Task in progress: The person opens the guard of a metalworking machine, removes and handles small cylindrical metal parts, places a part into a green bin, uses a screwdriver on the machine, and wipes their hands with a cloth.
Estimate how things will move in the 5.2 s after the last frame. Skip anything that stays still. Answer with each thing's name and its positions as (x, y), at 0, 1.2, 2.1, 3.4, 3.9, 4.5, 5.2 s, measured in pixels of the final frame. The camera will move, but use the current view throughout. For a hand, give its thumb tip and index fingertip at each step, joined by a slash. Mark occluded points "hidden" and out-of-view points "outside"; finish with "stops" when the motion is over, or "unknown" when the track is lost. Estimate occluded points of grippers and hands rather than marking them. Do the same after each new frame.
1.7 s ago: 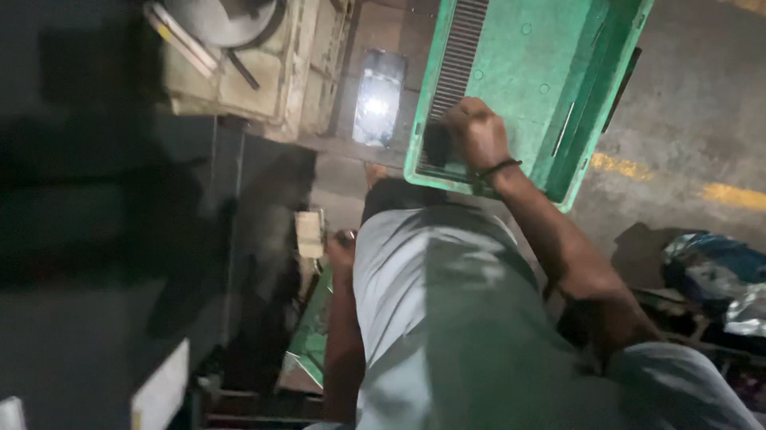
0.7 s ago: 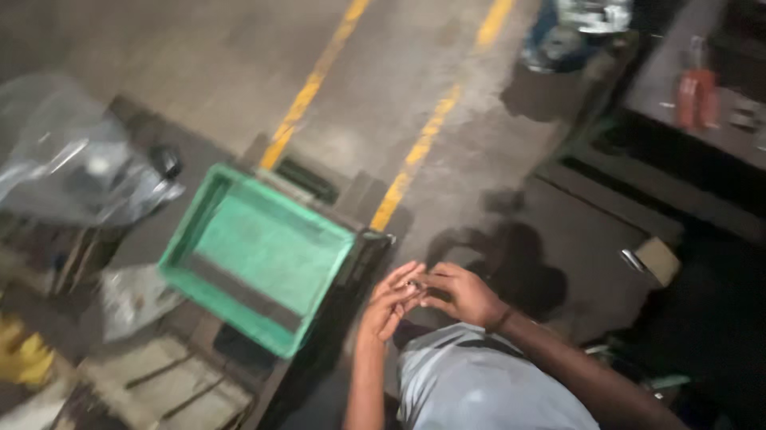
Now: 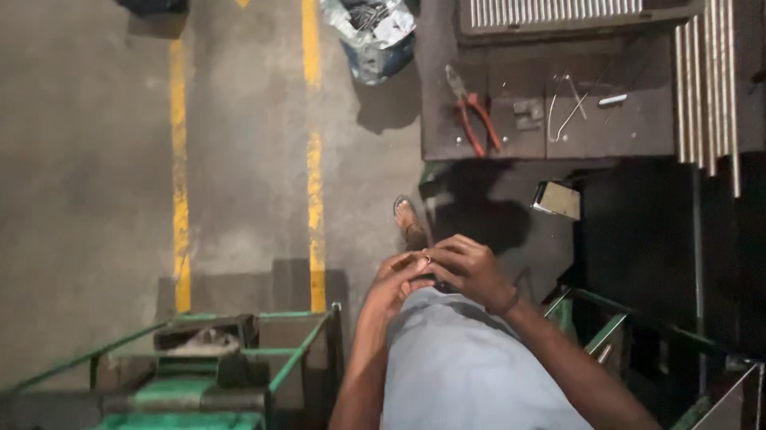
short steel pin: (427, 259) (454, 90) (455, 129) (454, 128) (466, 104) (459, 104) outside
flat metal snap gauge: (528, 113) (526, 92) (508, 108) (474, 120) (495, 102) (518, 142) (514, 134)
left hand: (420, 261)/(426, 254) (443, 110)/(457, 79) (464, 150)/(458, 114) (462, 143)/(452, 122) (480, 116)/(458, 103) (468, 119)/(452, 99) (442, 102)/(404, 73)
right hand: (430, 268)/(425, 253) (532, 107)/(539, 89) (515, 125)/(522, 90) (487, 128)/(491, 104) (506, 110)/(514, 91) (517, 135)/(522, 134) outside

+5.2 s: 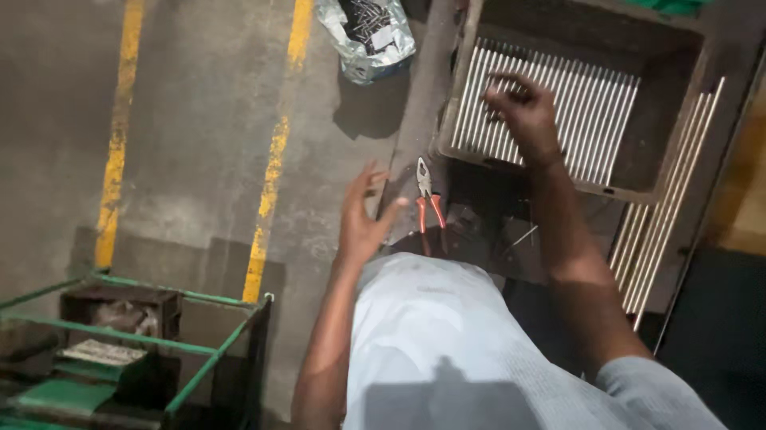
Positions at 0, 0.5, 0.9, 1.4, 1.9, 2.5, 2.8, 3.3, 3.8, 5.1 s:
short steel pin: (493, 86) (486, 62) (486, 65) (487, 71) hidden hidden hidden hidden hidden hidden
left hand: (402, 202)/(371, 160) (321, 276)/(302, 277) (313, 280)/(299, 286) (317, 266)/(294, 267) (324, 267)/(303, 257) (384, 280)/(377, 267) (430, 334)/(428, 318) (533, 422)/(543, 404) outside outside
right hand: (484, 96)/(486, 77) (460, 53)/(466, 41) (462, 61)/(470, 53) (465, 73)/(475, 56) (486, 180)/(506, 149) (458, 353)/(479, 342) outside outside outside outside

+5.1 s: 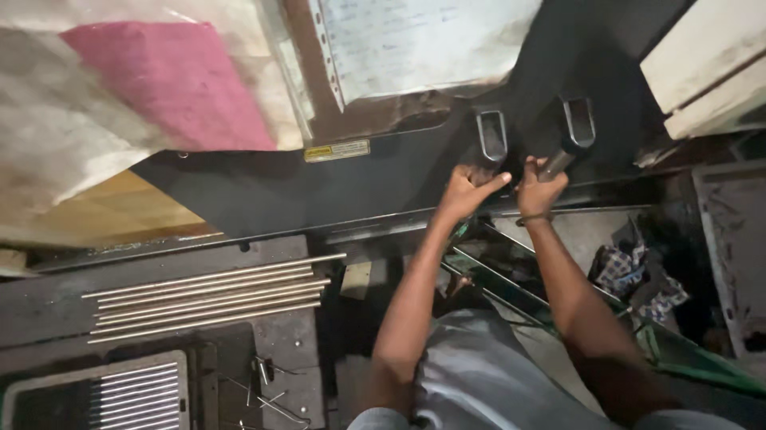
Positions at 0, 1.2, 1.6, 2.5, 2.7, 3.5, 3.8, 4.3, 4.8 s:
sliding machine door with instruction sheets: (323, 119) (324, 90) (322, 100) (314, 111) (313, 107) (309, 75) stops
plain dark sliding machine door with handle: (586, 102) (587, 84) (585, 93) (575, 95) (579, 90) (580, 69) (574, 78) (572, 75) (565, 81)
left hand: (509, 175)/(477, 188) (504, 176)/(475, 191) (503, 179)/(479, 191) (499, 178)/(470, 191) (496, 179)/(472, 191) (456, 257)/(445, 232) (437, 319)/(447, 328) (452, 325)/(440, 328) (439, 322)/(427, 329)
right hand: (529, 141)/(533, 153) (532, 144)/(535, 153) (532, 142)/(537, 152) (525, 148)/(531, 157) (525, 148)/(530, 156) (524, 150)/(527, 159) (521, 155)/(522, 165) stops

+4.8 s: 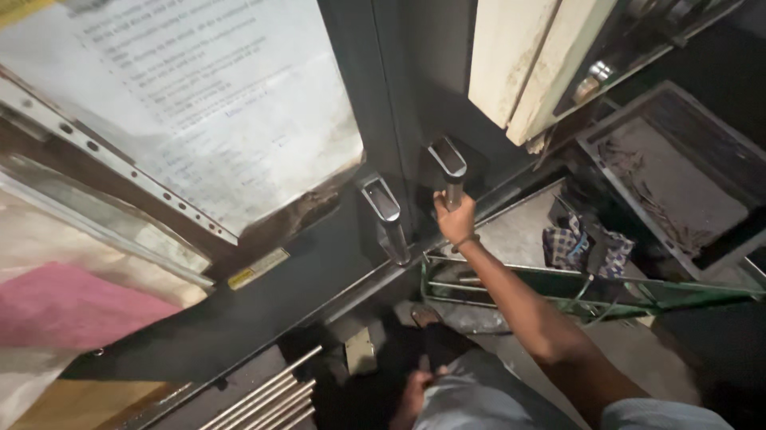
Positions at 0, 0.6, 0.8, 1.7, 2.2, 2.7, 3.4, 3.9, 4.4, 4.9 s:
sliding machine door with instruction sheets: (215, 209) (215, 209) (221, 194) (218, 195) (218, 194) (198, 212) outside outside stops
plain dark sliding machine door with handle: (437, 113) (430, 104) (428, 98) (427, 103) (431, 99) (439, 108) (437, 158) stops
short machined steel pin: hidden hidden hidden hidden hidden hidden hidden hidden (238, 160) (308, 245)
left hand: (439, 364)/(432, 376) (399, 267)/(385, 262) (411, 215)/(399, 218) (417, 225)/(403, 238) (417, 222)/(403, 239) (407, 237)/(392, 248) (243, 351)/(240, 365) (289, 364)/(270, 380) (322, 270)/(333, 268) (297, 354)/(299, 359)
right hand: (433, 190)/(439, 196) (433, 189)/(438, 196) (434, 188)/(438, 195) (434, 191)/(438, 198) (433, 187)/(438, 194) (437, 189)/(444, 194) (303, 180)/(296, 184) (237, 101)/(231, 107) (246, 125)/(233, 133) (297, 248)/(298, 248)

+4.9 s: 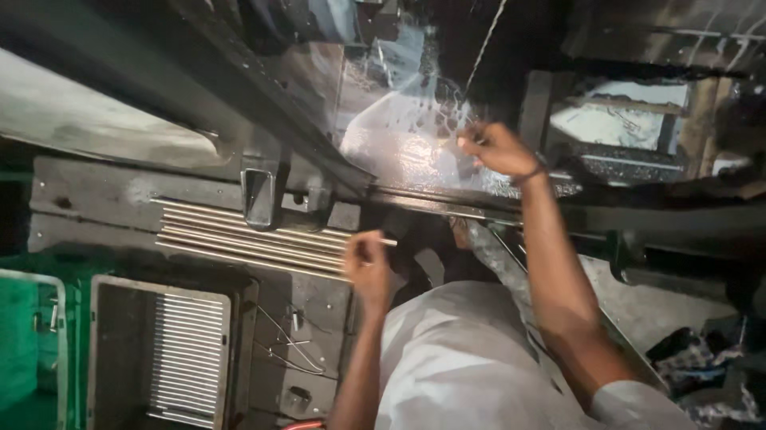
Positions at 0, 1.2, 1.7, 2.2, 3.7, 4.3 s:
sliding machine door with instruction sheets: (144, 96) (239, 87) (214, 94) (177, 96) (144, 103) (137, 112)
short machined steel pin: (466, 136) hidden hidden hidden (430, 209) hidden
left hand: (378, 233)/(377, 235) (251, 147)/(275, 189) (269, 160)/(272, 157) (296, 189)/(280, 189) (289, 190)/(278, 194) (286, 185)/(274, 188)
right hand: (454, 133)/(451, 127) outside outside (759, 374)/(758, 356) (419, 211)/(415, 208) (396, 5)/outside

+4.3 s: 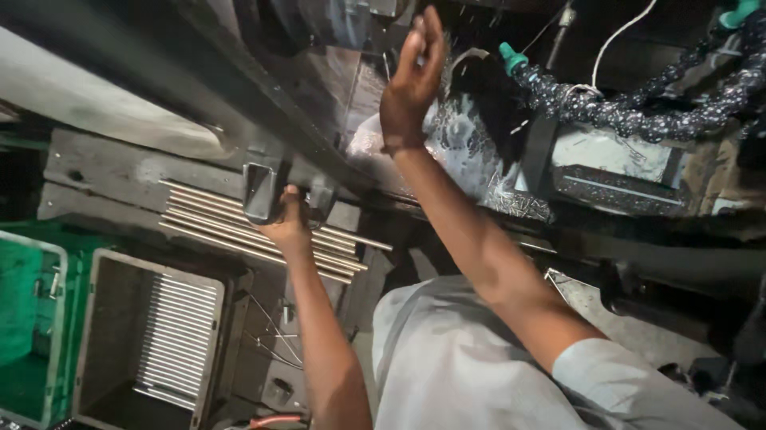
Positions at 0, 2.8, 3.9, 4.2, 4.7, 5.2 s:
sliding machine door with instruction sheets: (156, 102) (263, 106) (445, 115) (439, 156) (454, 218) hidden
left hand: (293, 186)/(281, 187) (393, 189)/(366, 175) (555, 199)/(528, 203) (539, 179)/(506, 183) (532, 182)/(489, 178) unknown
right hand: (420, 25)/outside (457, 150)/(453, 142) outside outside outside outside

